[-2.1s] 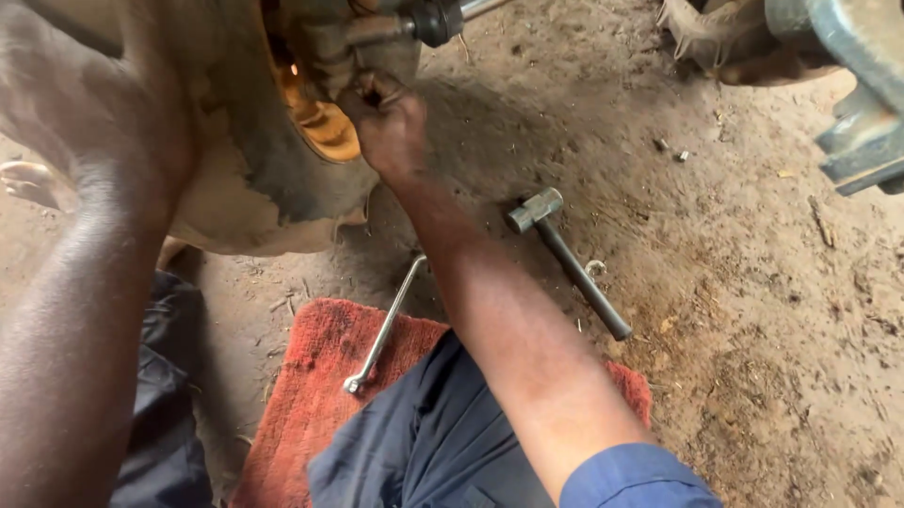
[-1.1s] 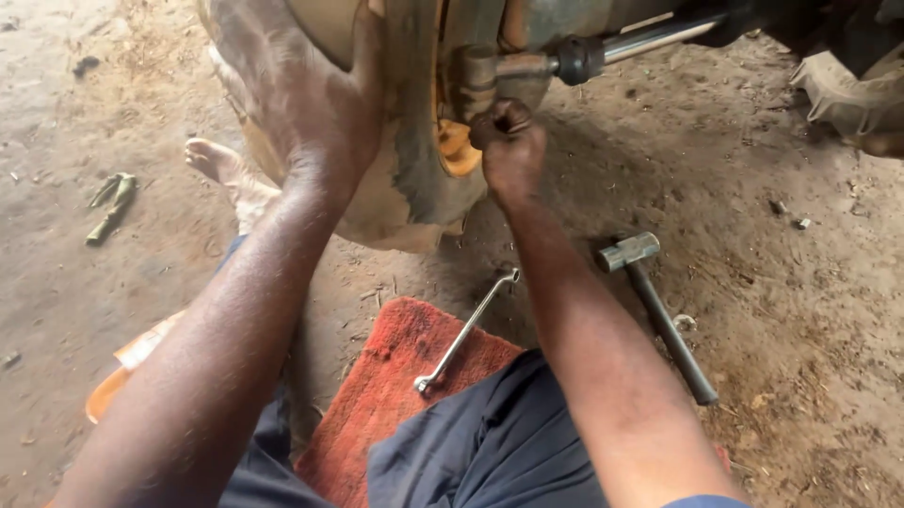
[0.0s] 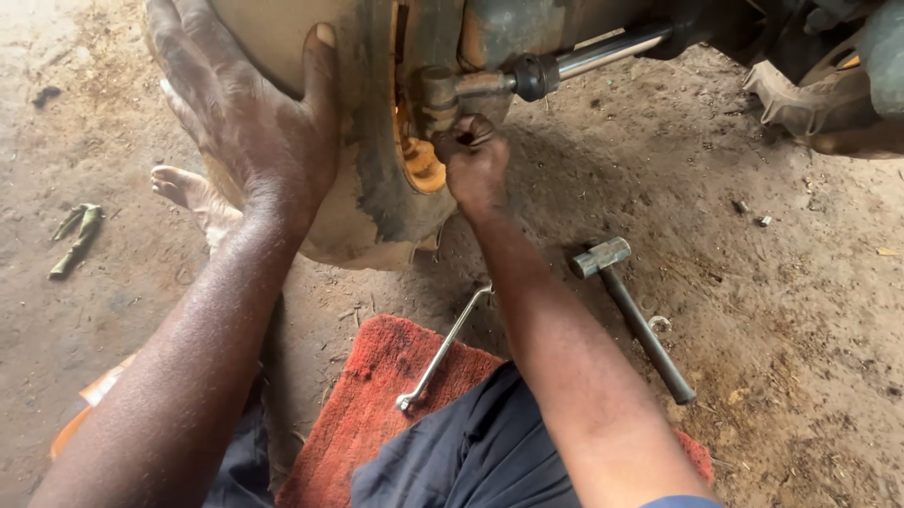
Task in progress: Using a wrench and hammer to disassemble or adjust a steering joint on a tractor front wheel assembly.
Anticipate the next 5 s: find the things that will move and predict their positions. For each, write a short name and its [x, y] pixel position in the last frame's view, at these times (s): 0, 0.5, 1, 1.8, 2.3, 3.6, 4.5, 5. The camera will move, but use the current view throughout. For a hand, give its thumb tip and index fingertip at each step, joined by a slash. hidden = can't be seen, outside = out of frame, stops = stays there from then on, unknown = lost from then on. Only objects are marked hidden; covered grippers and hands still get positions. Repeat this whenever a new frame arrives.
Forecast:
left hand: [321, 38]/outside [317, 46]/outside [319, 53]/outside [323, 52]/outside [312, 61]/outside [307, 61]/outside [309, 48]/outside [309, 45]/outside

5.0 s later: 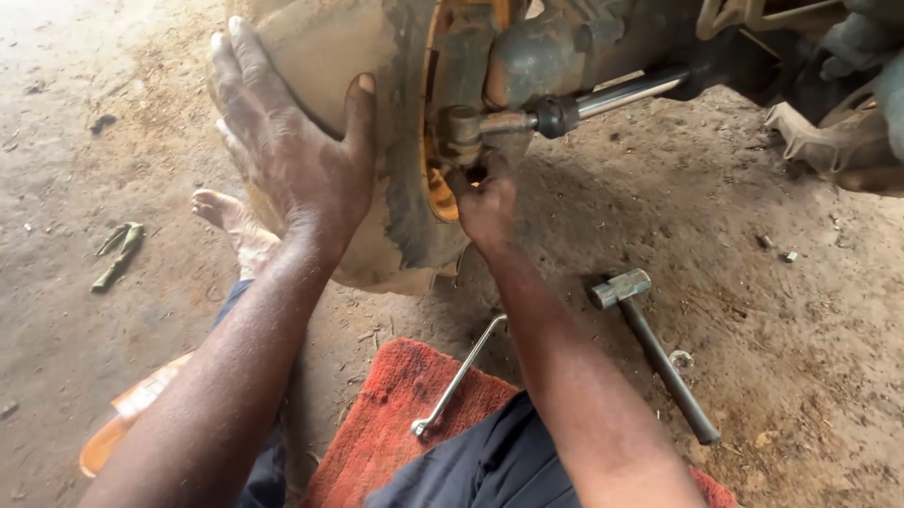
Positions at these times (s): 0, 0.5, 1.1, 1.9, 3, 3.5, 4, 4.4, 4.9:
left hand: [362, 88]/[231, 32] [369, 82]/[262, 45] [419, 114]/[288, 55] [461, 93]/[338, 44] [402, 106]/[267, 53] [403, 106]/[276, 55] [395, 97]/[265, 49] [391, 97]/[259, 47] [398, 92]/[265, 38]
right hand: [450, 169]/[464, 158] [466, 159]/[467, 157] [501, 188]/[501, 188] [520, 167]/[526, 156] [479, 176]/[487, 174] [492, 184]/[489, 185] [482, 174]/[491, 169] [474, 168]/[488, 167] [473, 171]/[486, 158]

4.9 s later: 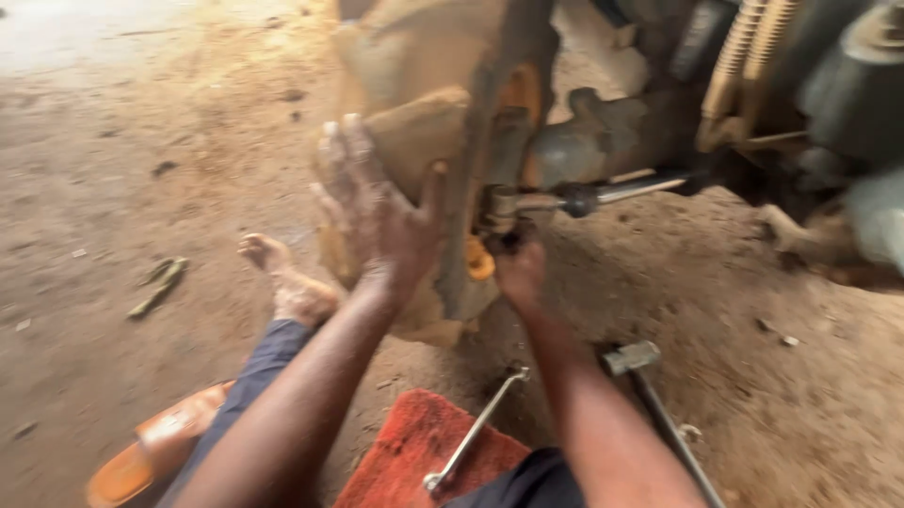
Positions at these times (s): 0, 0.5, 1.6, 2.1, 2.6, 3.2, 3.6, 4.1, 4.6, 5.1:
right hand: [489, 236]/[501, 226] [500, 237]/[511, 234] [501, 235]/[511, 231] [499, 233]/[509, 223] [497, 233]/[497, 227] [499, 237]/[500, 231] [508, 238]/[510, 238] [502, 239]/[502, 229] [500, 233]/[511, 230] [506, 238]/[506, 232]

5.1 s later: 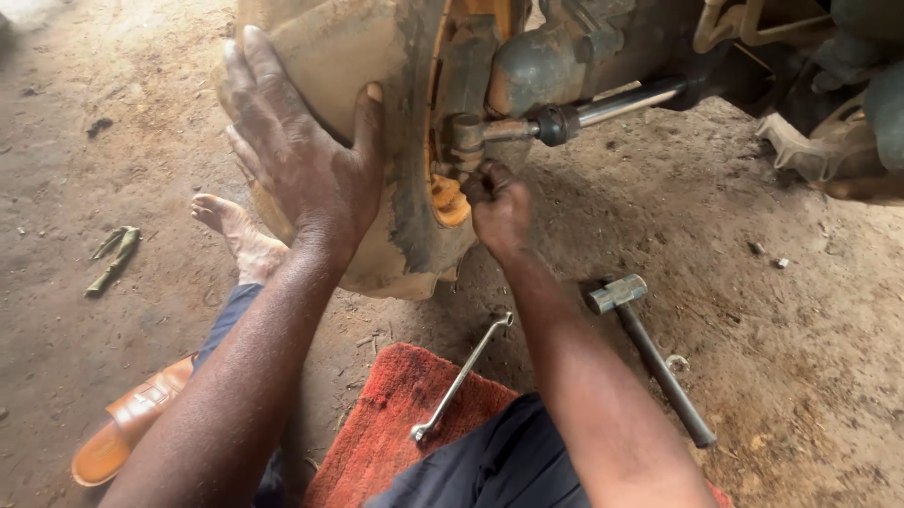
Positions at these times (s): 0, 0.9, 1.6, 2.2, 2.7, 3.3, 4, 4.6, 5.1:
small metal castle nut: hidden hidden [452, 180] [462, 196] [469, 195] hidden hidden hidden hidden
left hand: [371, 97]/[247, 42] [375, 96]/[252, 40] [370, 93]/[241, 46] [366, 97]/[230, 42] stops

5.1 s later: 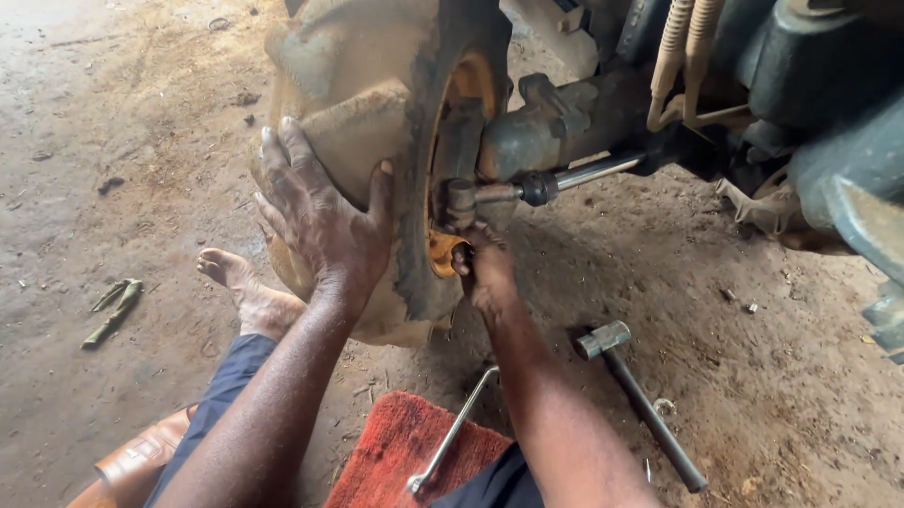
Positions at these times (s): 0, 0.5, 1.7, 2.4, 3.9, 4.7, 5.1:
right hand: [464, 231]/[463, 222] [474, 229]/[472, 222] [466, 229]/[461, 231] [473, 220]/[471, 226] [473, 222]/[467, 214] [468, 224]/[467, 223] [500, 284]/[499, 285]

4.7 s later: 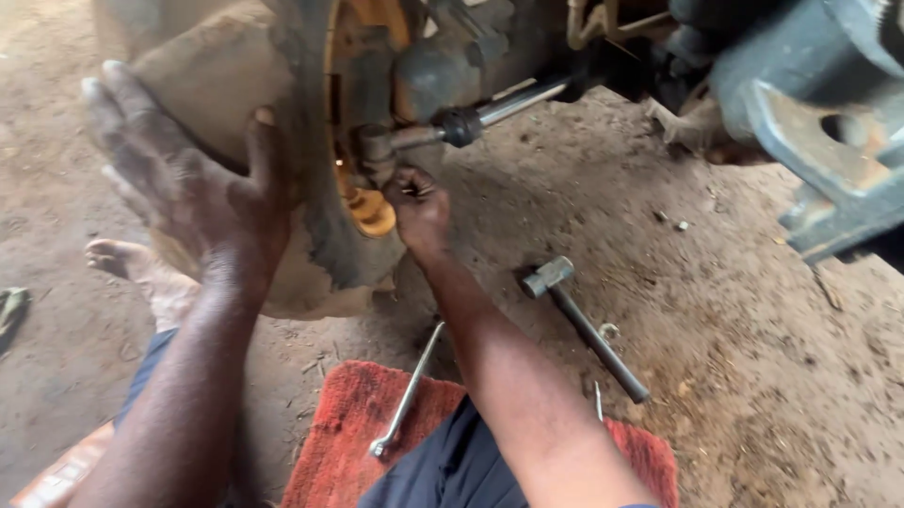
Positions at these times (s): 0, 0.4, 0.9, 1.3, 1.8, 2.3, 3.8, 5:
small metal castle nut: hidden hidden [462, 314] [461, 350] [455, 390] hidden [350, 450] [350, 450]
left hand: [265, 117]/[111, 83] [260, 121]/[88, 70] [291, 238]/[160, 166] [319, 400]/[283, 344] [257, 474]/[236, 431] outside outside outside
right hand: [391, 186]/[389, 185] [437, 245]/[437, 246] [479, 304]/[470, 284] [484, 341]/[477, 320] [482, 375]/[480, 355] [411, 391]/[415, 370] [421, 360]/[423, 345] [444, 346]/[450, 326]

